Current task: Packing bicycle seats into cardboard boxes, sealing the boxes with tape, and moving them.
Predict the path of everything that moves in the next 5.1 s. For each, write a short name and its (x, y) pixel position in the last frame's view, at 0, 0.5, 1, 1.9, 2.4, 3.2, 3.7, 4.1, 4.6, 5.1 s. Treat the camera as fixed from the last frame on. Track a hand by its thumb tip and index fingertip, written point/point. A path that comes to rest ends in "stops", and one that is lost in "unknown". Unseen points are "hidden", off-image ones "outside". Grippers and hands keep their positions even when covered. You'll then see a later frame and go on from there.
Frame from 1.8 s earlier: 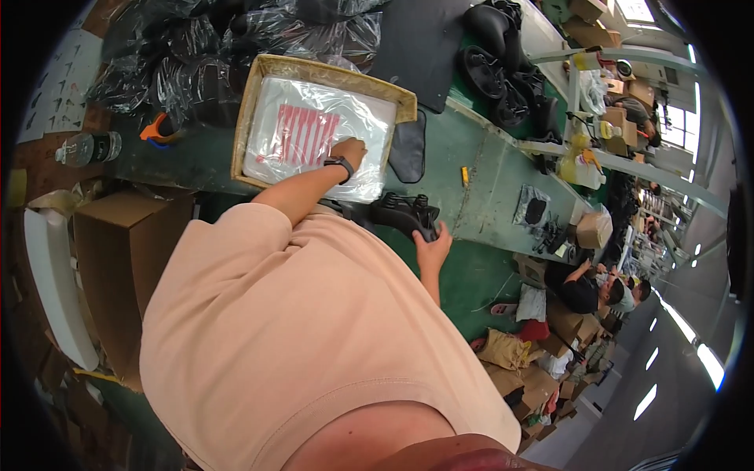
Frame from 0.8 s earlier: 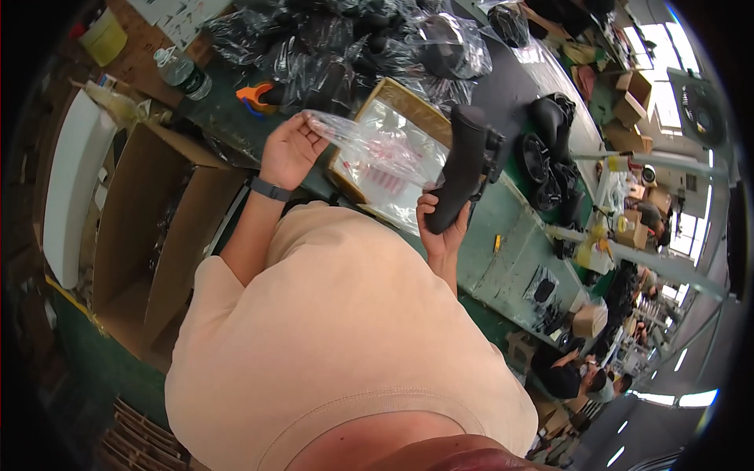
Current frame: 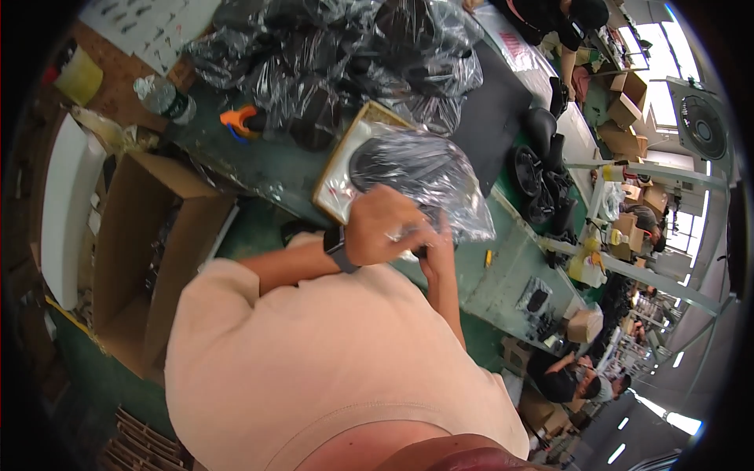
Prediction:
black bicycle seat: (403, 171) (368, 49) (247, 15) (239, 23) (239, 23) hidden hidden hidden hidden hidden
clear plastic bag with red print: (424, 179) (381, 44) (254, 15) (239, 22) (239, 22) hidden hidden hidden hidden hidden
black bicycle seat: (527, 172) (527, 172) (525, 159) (456, 247) (477, 282) (411, 194) (400, 172) (447, 162) outside (336, 8)
clear plastic bag with red print: hidden (387, 195) (387, 195) (387, 195) (387, 195) (369, 183) (382, 167) (453, 143) outside (347, 3)
black bicycle seat: (540, 203) (540, 203) (540, 203) (540, 203) (540, 203) (540, 203) (540, 203) (540, 203) (540, 203) (521, 172)
left hand: (424, 233)/(417, 215) (371, 42)/(373, 38) outside (421, 223)/(415, 220) (419, 222)/(415, 216) (394, 163)/(394, 168) (431, 222)/(437, 218) (427, 162)/(428, 156) (388, 33)/(375, 28) (328, 71)/(315, 59)
right hand: (421, 223)/(424, 202) (398, 141)/(412, 88) (542, 161)/(537, 172) (439, 265)/(460, 270) (472, 311)/(452, 293) (398, 234)/(425, 208) (400, 236)/(413, 202) (425, 205)/(447, 183) (400, 71)/(409, 42) (523, 157)/(528, 170)

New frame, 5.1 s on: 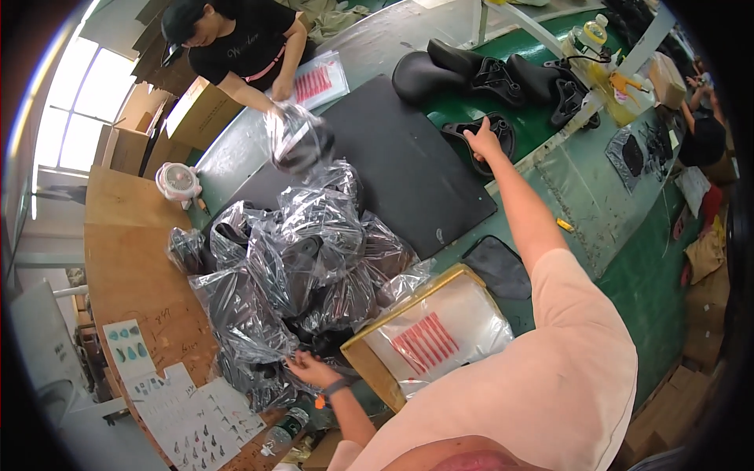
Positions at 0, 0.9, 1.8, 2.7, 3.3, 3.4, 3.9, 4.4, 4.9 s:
black bicycle seat: (485, 138) (546, 295) (412, 360) (394, 380) (293, 388) (234, 381) (233, 329) hidden hidden
clear plastic bag with red print: (438, 337) (438, 337) (413, 411) (390, 424) (286, 384) (230, 373) (230, 322) hidden hidden
black bicycle seat: hidden hidden hidden hidden hidden hidden (435, 150) (454, 99) (503, 191)
left hand: (302, 353)/(289, 352) (474, 300)/(473, 299) (415, 412)/(421, 403) outside outside (385, 468)/outside (447, 363)/(444, 353) (481, 308)/(470, 307) (478, 311)/(472, 312)
right hand: (465, 131)/(485, 122) (541, 333)/(547, 311) (445, 391)/(431, 388) (432, 427)/(423, 397) (314, 408)/(306, 394) (250, 394)/(247, 385) (438, 317)/(428, 312) (443, 106)/(456, 90) (530, 157)/(513, 164)

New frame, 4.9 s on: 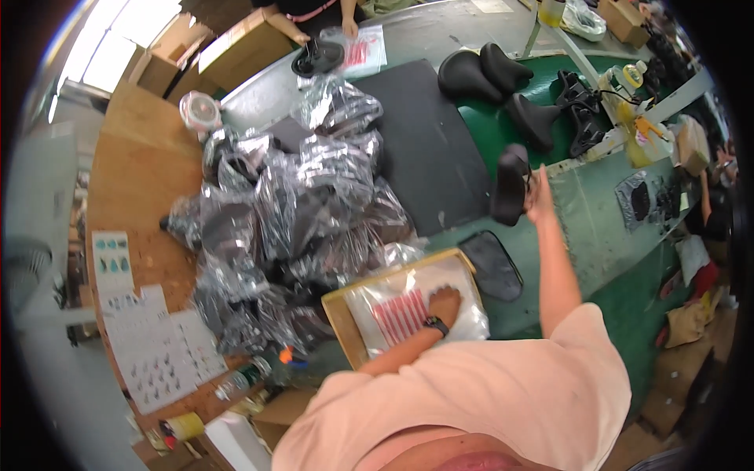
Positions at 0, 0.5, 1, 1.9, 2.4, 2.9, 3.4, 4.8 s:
black bicycle seat: (511, 184) (519, 320) (515, 362) (388, 373) (362, 363) (357, 337) (324, 315) (193, 309)
clear plastic bag with red print: (415, 312) (415, 312) (416, 310) (368, 363) (343, 381) (350, 342) (320, 301) (194, 306)
black bicycle seat: (533, 120) (533, 120) (533, 120) (533, 120) (533, 120) (533, 120) (533, 120) (493, 128)
left hand: (461, 298)/(455, 297) (468, 296)/(462, 295) (435, 299)/(441, 297) (296, 390)/(303, 389) (348, 390)/(346, 388) (340, 406)/(332, 405) (319, 405)/(300, 399) (460, 298)/(450, 295)
right hand: (543, 164)/(525, 167) (507, 329)/(521, 318) (545, 352)/(523, 338) (434, 398)/(406, 364) (399, 390)/(380, 365) (392, 381)/(387, 347) (359, 366)/(350, 347) (513, 133)/(525, 146)

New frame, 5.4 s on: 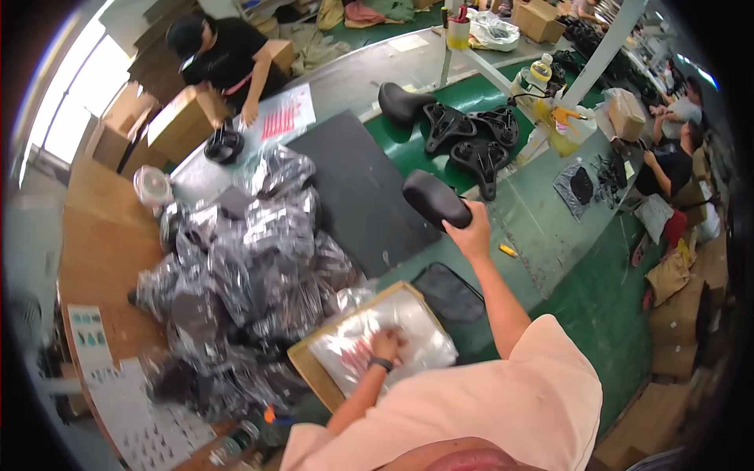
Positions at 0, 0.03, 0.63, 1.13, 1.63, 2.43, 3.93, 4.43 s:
black bicycle seat: (436, 200) (444, 216) (474, 341) (405, 436) outside outside outside outside
clear plastic bag with red print: (379, 344) (379, 344) (379, 356) (402, 403) outside outside outside outside
left hand: (399, 331)/(402, 330) (397, 331)/(400, 328) (384, 359)/(383, 359) (426, 394)/(427, 390) outside outside outside outside
right hand: (450, 220)/(466, 200) (458, 236)/(474, 215) (485, 336)/(479, 339) (438, 394)/(427, 401) outside/(382, 464) outside outside (254, 461)/(249, 447)

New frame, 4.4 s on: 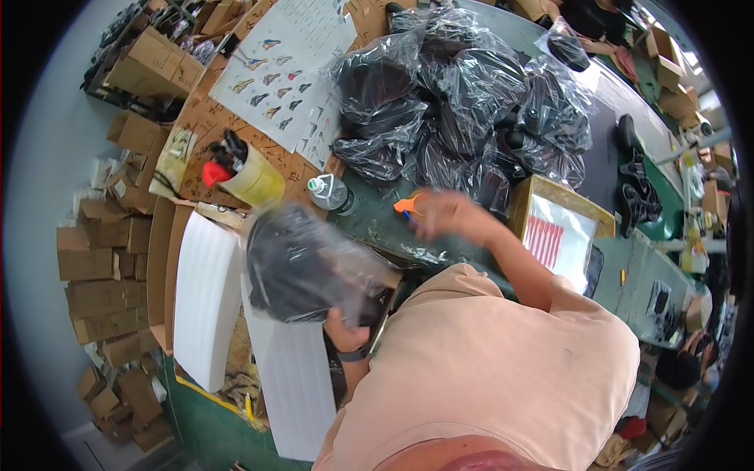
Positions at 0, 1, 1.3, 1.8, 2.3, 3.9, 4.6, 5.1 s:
black bicycle seat: (306, 268) (339, 334) (338, 326) (337, 384) (316, 382) stops
clear plastic bag with red print: (312, 265) (347, 336) (345, 329) (338, 385) (316, 382) stops
white foam sheet: (292, 371) (335, 348) (340, 326) (336, 325) (336, 325) (336, 325) hidden hidden
black bicycle seat in clear bag: hidden (480, 153) (335, 323) (330, 351) stops
black bicycle seat in clear bag: hidden hidden hidden hidden hidden (355, 298) (349, 325) (332, 329)
black bicycle seat in clear bag: hidden hidden hidden hidden hidden (501, 157) (367, 290) (340, 297)
left hand: (327, 313)/(332, 279) (344, 354)/(340, 347) (341, 346)/(333, 335) (328, 383)/(331, 381) (347, 367)/(329, 362) (353, 324)/(336, 298) (344, 321)/(340, 308) (375, 287)/(359, 268)
right hand: (435, 219)/(422, 203) (516, 191)/(488, 123) (362, 354)/(347, 327) (348, 360)/(339, 336) (344, 278)/(341, 263) (511, 158)/(507, 141) (363, 289)/(367, 270) (486, 143)/(487, 127)

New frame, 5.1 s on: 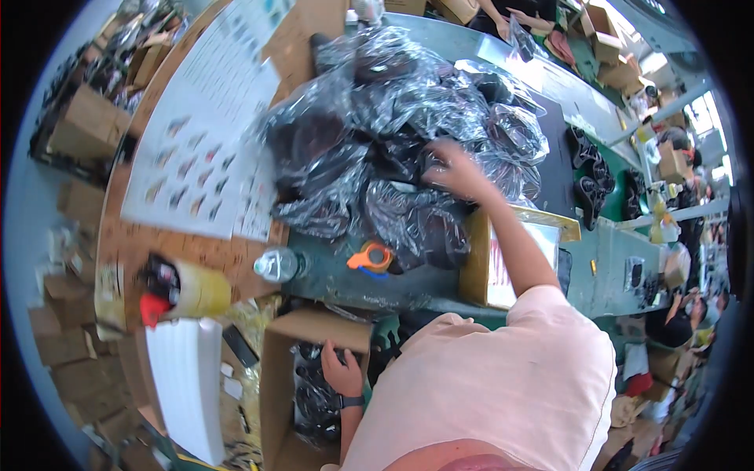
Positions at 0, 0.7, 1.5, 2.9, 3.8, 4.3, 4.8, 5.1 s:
black bicycle seat: (309, 132) (303, 135) (329, 321) (312, 437) stops
clear plastic bag with red print: (309, 127) (301, 133) (327, 315) (310, 436) stops
black bicycle seat in clear bag: (516, 135) (521, 134) (510, 150) (312, 425) (319, 416) stops
black bicycle seat in clear bag: (438, 233) (438, 233) (438, 233) hidden (447, 261) (416, 243) (325, 362) (336, 359)
black bicycle seat in clear bag: hidden hidden hidden hidden hidden (496, 87) (333, 352) (334, 358)
left hand: (346, 352)/(326, 337) (314, 159)/(270, 143) (374, 362)/(340, 331) (328, 424)/(323, 437) (455, 289)/(415, 251) (423, 336)/(425, 302) (343, 380)/(339, 375) (341, 369)/(338, 374)
right hand: (436, 185)/(434, 165) (517, 133)/(527, 128) (529, 151)/(502, 137) (330, 419)/(318, 410) (444, 207)/(432, 176) (469, 125)/(479, 120) (360, 332)/(344, 319) (315, 356)/(319, 339)

